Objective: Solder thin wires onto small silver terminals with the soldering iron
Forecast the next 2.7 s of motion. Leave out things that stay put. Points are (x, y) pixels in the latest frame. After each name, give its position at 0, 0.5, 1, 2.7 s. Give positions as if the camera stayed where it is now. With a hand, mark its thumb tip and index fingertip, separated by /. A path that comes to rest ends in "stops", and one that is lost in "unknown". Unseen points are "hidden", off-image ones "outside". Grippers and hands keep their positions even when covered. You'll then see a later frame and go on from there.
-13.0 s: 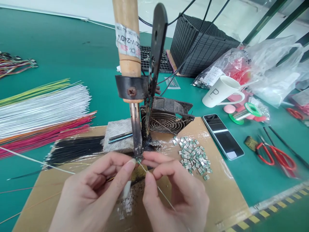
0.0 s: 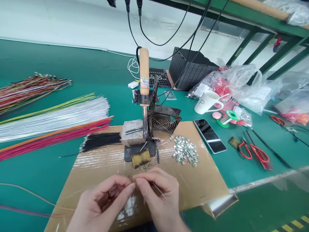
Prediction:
thin solder wire: (157, 188) (151, 167) (159, 181) (160, 179)
bunch of thin colored wires: (56, 211) (59, 209) (60, 213) (116, 188)
left hand: (132, 189)/(130, 194) (134, 185)/(131, 190) (134, 187)/(133, 195) (106, 189)/(104, 195)
right hand: (139, 182)/(133, 180) (146, 192)/(141, 170) (141, 186)/(139, 181) (143, 176)/(141, 180)

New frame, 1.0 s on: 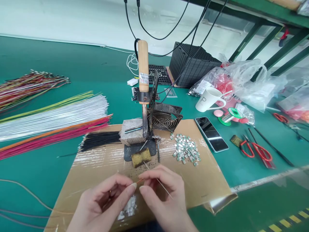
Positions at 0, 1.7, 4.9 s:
thin solder wire: (159, 182) (161, 179) (164, 177)
bunch of thin colored wires: (56, 217) (115, 189) (72, 209)
left hand: (134, 188)/(133, 196) (105, 190)/(103, 196) unknown
right hand: (141, 187)/(138, 182) (143, 176)/(141, 180) (148, 174)/(145, 178)

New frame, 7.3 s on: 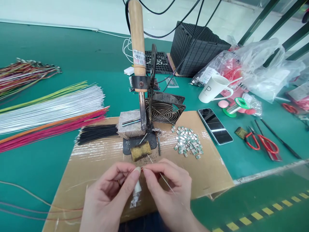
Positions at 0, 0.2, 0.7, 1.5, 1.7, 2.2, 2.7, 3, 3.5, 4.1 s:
thin solder wire: (163, 177) (163, 176) (163, 175) (164, 172) (165, 172) (154, 159) (164, 173) stops
left hand: (139, 175)/(134, 176) (139, 173)/(135, 176) (139, 174)/(136, 178) (141, 173)/(137, 179) (143, 174)/(139, 180) (142, 174)/(141, 181) (141, 174)/(140, 177) (145, 176)/(140, 178) (139, 173)/(136, 170) (145, 175)/(142, 176)
right hand: (145, 173)/(141, 176) (146, 173)/(141, 176) (147, 174)/(142, 176) (145, 174)/(145, 178) (150, 170)/(149, 178) (152, 180)/(143, 171) (146, 175)/(142, 175) (146, 173)/(143, 180) (148, 170)/(145, 176) (148, 171)/(145, 177)

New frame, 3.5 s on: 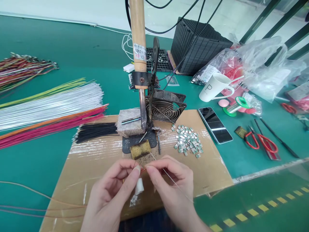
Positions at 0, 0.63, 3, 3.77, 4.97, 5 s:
thin solder wire: (166, 172) (165, 172) (181, 161) (178, 167) (173, 171) (174, 171)
left hand: (139, 172)/(136, 169) (145, 174)/(141, 175) (138, 156)/(132, 158) (134, 158)/(128, 160) unknown
right hand: (148, 169)/(144, 175) (148, 170)/(145, 176) (165, 149)/(162, 152) (154, 154)/(152, 154) (158, 158)/(155, 156) (159, 157)/(155, 155)

